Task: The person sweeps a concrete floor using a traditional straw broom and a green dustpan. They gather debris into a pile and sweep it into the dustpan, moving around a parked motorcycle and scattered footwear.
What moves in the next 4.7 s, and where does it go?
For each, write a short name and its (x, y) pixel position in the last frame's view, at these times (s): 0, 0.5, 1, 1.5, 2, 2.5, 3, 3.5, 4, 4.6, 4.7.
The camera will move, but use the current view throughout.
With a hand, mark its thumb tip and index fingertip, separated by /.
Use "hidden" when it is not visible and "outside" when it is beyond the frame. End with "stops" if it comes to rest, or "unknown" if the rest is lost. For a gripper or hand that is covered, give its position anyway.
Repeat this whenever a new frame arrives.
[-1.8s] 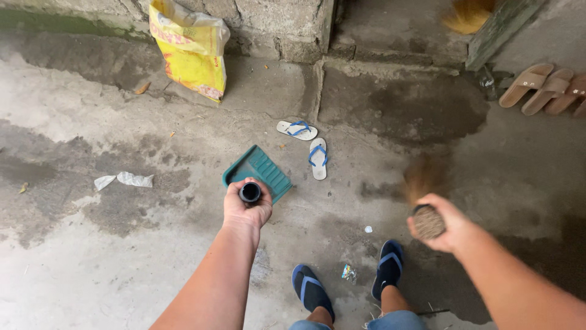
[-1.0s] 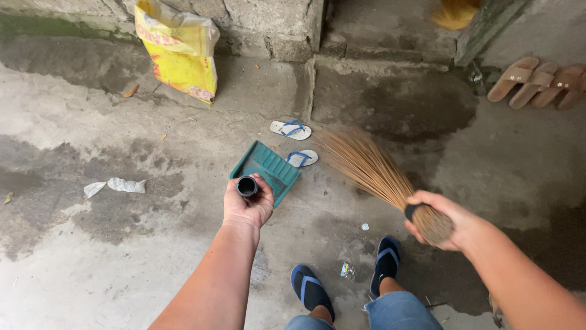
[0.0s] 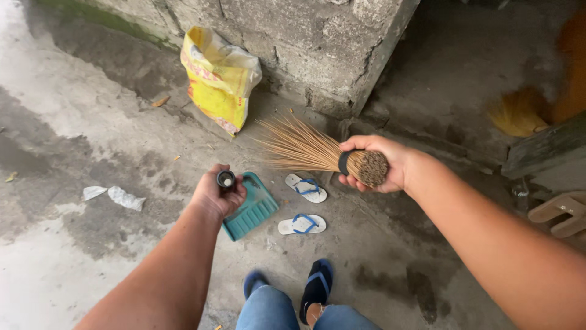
straw broom: (322, 156) (310, 135) (301, 127) (304, 137) (284, 146) (292, 174) (291, 182) (287, 182) (292, 178) (307, 162) (310, 159)
green long-handled dustpan: (249, 207) (255, 187) (257, 184) stops
white flip-flop with blue straps: (302, 225) (302, 225) (302, 225) (302, 225) (302, 225) (302, 225) (317, 220) (324, 163) (327, 160) (365, 169) (368, 164)
white flip-flop with blue straps: (306, 188) (306, 188) (306, 188) (306, 188) (306, 188) (306, 188) (306, 188) (306, 188) (318, 176) (363, 185) (368, 184)
left hand: (227, 164)/(229, 172) (227, 145)/(229, 151) (239, 134)/(236, 139) (275, 121)/(260, 123) (299, 171)/(291, 174) (311, 212)/(290, 205) (307, 217)/(284, 208) (306, 213)/(284, 207) (310, 208)/(286, 201) (332, 192)/(312, 190) (340, 190)/(321, 189)
right hand: (345, 146)/(341, 166) (324, 118)/(315, 142) (318, 116)/(312, 138) (305, 129)/(302, 147) (318, 183)/(321, 196) (331, 217)/(330, 216) (327, 220)/(330, 210) (333, 161)/(336, 152) (333, 181)/(323, 178) (364, 165)/(362, 168) (370, 167)/(371, 169)

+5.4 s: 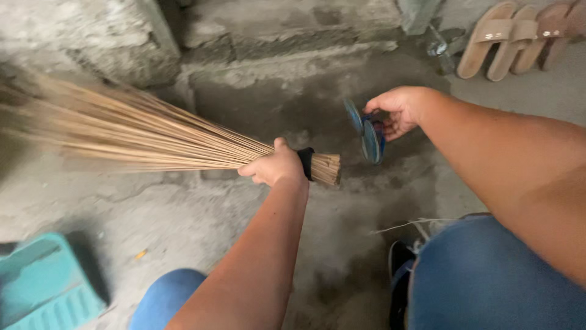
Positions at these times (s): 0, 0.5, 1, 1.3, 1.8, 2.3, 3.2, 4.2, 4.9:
straw broom: (183, 142) (277, 90) (284, 85) (270, 92) (271, 101) (271, 97) (272, 102) (274, 136) (217, 149)
white flip-flop with blue straps: (354, 117) (452, 60) (440, 38) (428, 20) (428, 33) (427, 43) outside stops
white flip-flop with blue straps: (372, 140) (417, 84) (406, 58) (408, 65) (409, 72) (389, 93) (399, 101) stops
left hand: (283, 142)/(242, 167) (352, 60)/(322, 98) (338, 62)/(318, 95) (328, 70)/(310, 100) (326, 83)/(308, 109) (326, 81)/(308, 109) (337, 97)/(330, 106) (232, 142)/(228, 143) (41, 167)/(47, 155)
right hand: (367, 113)/(370, 118) (441, 57)/(434, 66) (435, 36)/(422, 47) (434, 27)/(426, 37) (443, 47)/(427, 56) (417, 77)/(405, 80) (360, 105)/(352, 116) (384, 138)/(373, 124) (252, 142)/(270, 165)

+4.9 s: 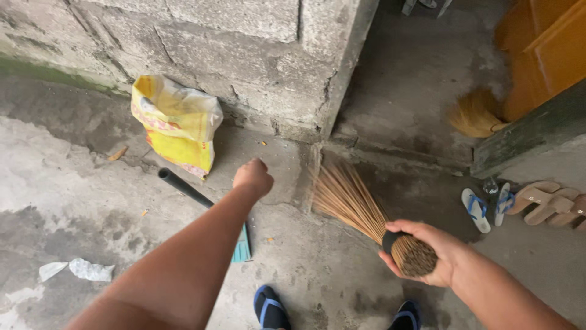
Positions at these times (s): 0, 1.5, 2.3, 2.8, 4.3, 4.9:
straw broom: (368, 218) (290, 194) (258, 204) (227, 233) outside outside
green long-handled dustpan: (241, 244) (204, 229) (198, 261) (207, 256) (171, 322) (206, 318)
left hand: (264, 176)/(264, 168) (142, 222)/(144, 219) (135, 275)/(136, 286) (147, 278)/(153, 287) outside (164, 323)/outside
right hand: (390, 227)/(389, 236) (293, 189)/(298, 205) (281, 210)/(291, 221) (227, 254)/(238, 264) outside outside

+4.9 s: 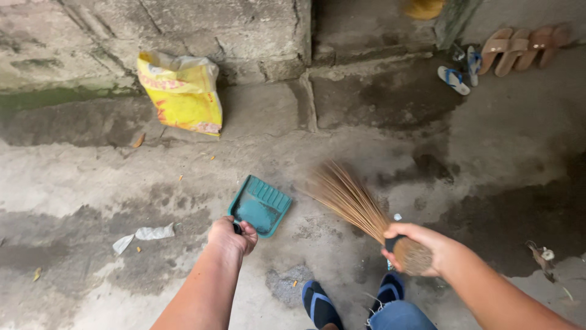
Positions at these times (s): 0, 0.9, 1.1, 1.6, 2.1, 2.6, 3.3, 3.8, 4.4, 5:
straw broom: (368, 215) (452, 231) (509, 205) (442, 215) (399, 202) (439, 189) (584, 214) outside outside outside
green long-handled dustpan: (260, 206) (294, 213) (312, 206) (285, 210) (272, 196) (309, 174) (445, 172) (507, 142) (583, 98) outside
left hand: (231, 218)/(236, 220) (266, 223)/(272, 224) (279, 224)/(284, 227) (257, 228)/(264, 230) (257, 208)/(259, 209) (299, 181)/(303, 186) (421, 175)/(421, 177) (479, 137)/(480, 139) (570, 91)/(568, 88) outside
right hand: (389, 233)/(388, 241) (504, 260)/(497, 272) (512, 231)/(507, 238) (494, 224)/(482, 236) (409, 203)/(410, 213) (450, 209)/(441, 216) outside/(579, 240) outside outside outside

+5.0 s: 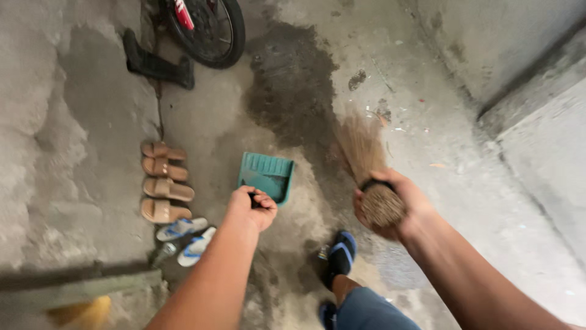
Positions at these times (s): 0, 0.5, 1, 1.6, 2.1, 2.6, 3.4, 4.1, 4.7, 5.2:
straw broom: (369, 165) (398, 125) (341, 82) (333, 70) (378, 91) (357, 98) (376, 97) (402, 93) (372, 67) (406, 82)
green long-handled dustpan: (266, 178) (269, 116) (274, 100) (286, 86) (282, 88) (288, 93) (291, 101) (331, 96) (333, 104) (334, 87)
left hand: (255, 187)/(253, 191) (268, 123)/(266, 125) (272, 107)/(270, 107) (282, 94)/(278, 94) (280, 97)/(276, 97) (286, 101)/(283, 101) (290, 107)/(288, 107) (327, 105)/(324, 106) (327, 111)/(325, 110) (330, 99)/(327, 98)
right hand: (376, 173)/(371, 184) (412, 115)/(396, 123) (361, 81)/(352, 89) (343, 71)/(333, 77) (383, 86)/(372, 89) (384, 98)/(372, 106) (409, 106)/(404, 115) (430, 99)/(420, 106) (384, 65)/(373, 75) (411, 82)/(405, 88)

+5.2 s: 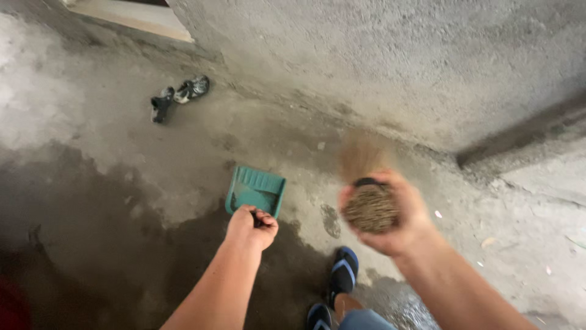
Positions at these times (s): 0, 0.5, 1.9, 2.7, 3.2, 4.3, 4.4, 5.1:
straw broom: (368, 179) (494, 182) outside outside outside outside outside outside
green long-handled dustpan: (255, 192) (304, 191) (352, 247) (359, 261) (320, 244) (342, 260) (343, 267) outside
left hand: (256, 208)/(254, 211) (303, 205)/(301, 209) (354, 251)/(353, 248) (352, 262)/(351, 258) (324, 255)/(327, 251) (338, 268)/(340, 264) (340, 271)/(342, 267) outside
right hand: (377, 179)/(369, 185) (563, 200)/(527, 203) outside outside outside outside outside outside

